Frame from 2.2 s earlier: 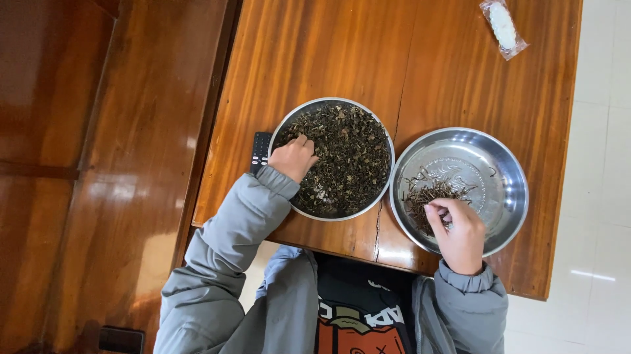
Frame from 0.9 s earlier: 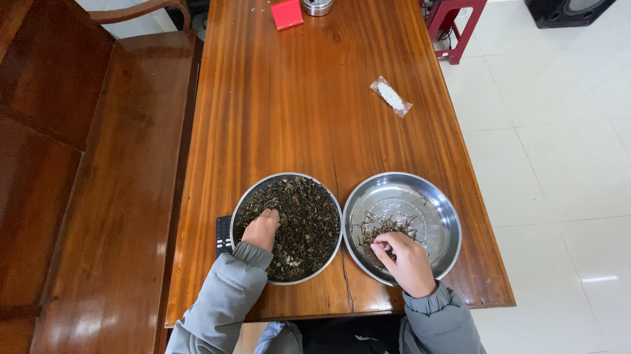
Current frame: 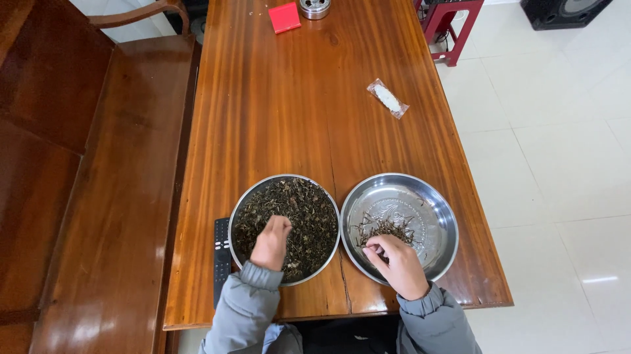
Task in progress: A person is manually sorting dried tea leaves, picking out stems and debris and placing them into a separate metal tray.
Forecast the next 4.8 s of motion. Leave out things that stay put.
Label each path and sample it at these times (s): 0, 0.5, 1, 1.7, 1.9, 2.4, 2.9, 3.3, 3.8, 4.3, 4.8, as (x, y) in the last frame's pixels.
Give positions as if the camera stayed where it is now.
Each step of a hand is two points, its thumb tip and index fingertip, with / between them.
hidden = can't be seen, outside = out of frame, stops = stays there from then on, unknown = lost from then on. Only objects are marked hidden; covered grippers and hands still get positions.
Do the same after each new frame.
dried tea sprig: (288, 223) (365, 238) (378, 240) (379, 241) (371, 242) (319, 243) (308, 241) (309, 242) stops
left hand: (289, 225)/(289, 227) (362, 241)/(361, 239) (373, 241)/(374, 240) (374, 240)/(374, 240) (366, 241)/(368, 238) (316, 242)/(318, 240) (306, 242)/(308, 240) (307, 243)/(306, 243) (306, 244)/(306, 245) stops
right hand: (367, 251)/(369, 245) (367, 249)/(365, 240) (378, 246)/(376, 238) (380, 247)/(379, 247) (372, 248)/(373, 247) (319, 249)/(322, 251) (309, 245)/(311, 245) stops

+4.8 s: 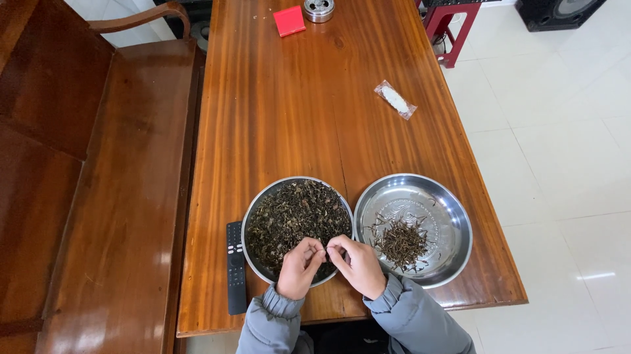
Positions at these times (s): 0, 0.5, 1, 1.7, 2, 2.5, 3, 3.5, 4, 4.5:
dried tea sprig: (326, 251) (326, 249) (332, 248) (404, 240) (407, 238) hidden hidden hidden hidden hidden
left hand: (323, 252)/(323, 253) (320, 253)/(319, 254) (329, 250)/(329, 251) (391, 245)/(390, 237) (402, 244)/(401, 241) (294, 239)/(295, 236) (295, 239)/(292, 236) (295, 236)/(291, 237) (294, 237)/(290, 239) (289, 235)/(288, 235)
right hand: (328, 250)/(329, 248) (328, 251)/(329, 249) (334, 254)/(335, 247) (406, 244)/(409, 240) (411, 237)/(415, 235) (394, 237)/(396, 236) (385, 239)/(387, 237) (379, 240)/(380, 239) stops

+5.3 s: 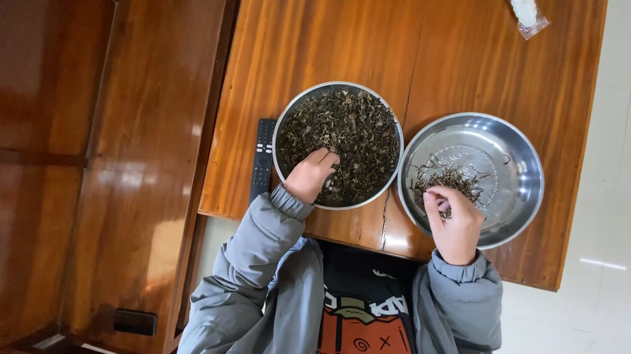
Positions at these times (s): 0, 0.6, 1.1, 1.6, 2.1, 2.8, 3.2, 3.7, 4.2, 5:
dried tea stem: hidden hidden hidden hidden (339, 152) (418, 189) (425, 194) (460, 193) hidden hidden
left hand: (335, 168)/(336, 162) (333, 163)/(342, 157) (332, 161)/(340, 159) (335, 157)/(341, 162) (321, 163)/(334, 160) (405, 189)/(416, 180) (413, 193)/(427, 188) (347, 173)/(328, 146) (317, 173)/(327, 154) (336, 132)/(338, 126)
right hand: (428, 191)/(430, 190) (427, 192)/(429, 191) (422, 197)/(426, 191) (423, 198)/(426, 194) (418, 198)/(421, 195) (406, 202)/(415, 197) (415, 203)/(417, 196) (457, 202)/(464, 193) (442, 200)/(446, 192) (438, 198)/(442, 195)

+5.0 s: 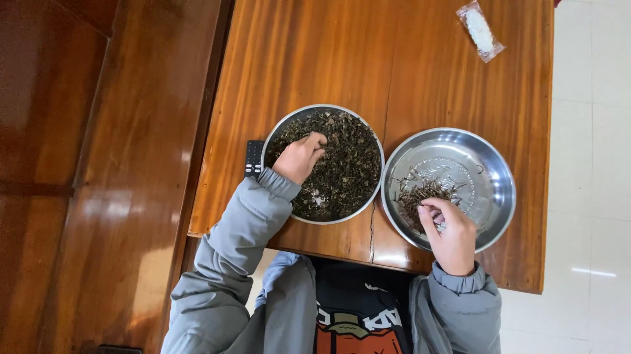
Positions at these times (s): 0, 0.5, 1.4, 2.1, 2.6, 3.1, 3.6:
dried tea stem: hidden hidden hidden hidden hidden (321, 156) (389, 208)
left hand: (323, 149)/(324, 144) (328, 172)/(328, 167) (329, 169)/(328, 170) (318, 170)/(322, 170) (317, 171)/(323, 174) (309, 173)/(320, 174) (385, 207)/(382, 206)
right hand: (422, 206)/(425, 203) (419, 205)/(423, 201) (417, 210)/(421, 202) (417, 211)/(419, 204) (413, 211)/(417, 204) (409, 211)/(412, 207) (396, 213)/(397, 210)

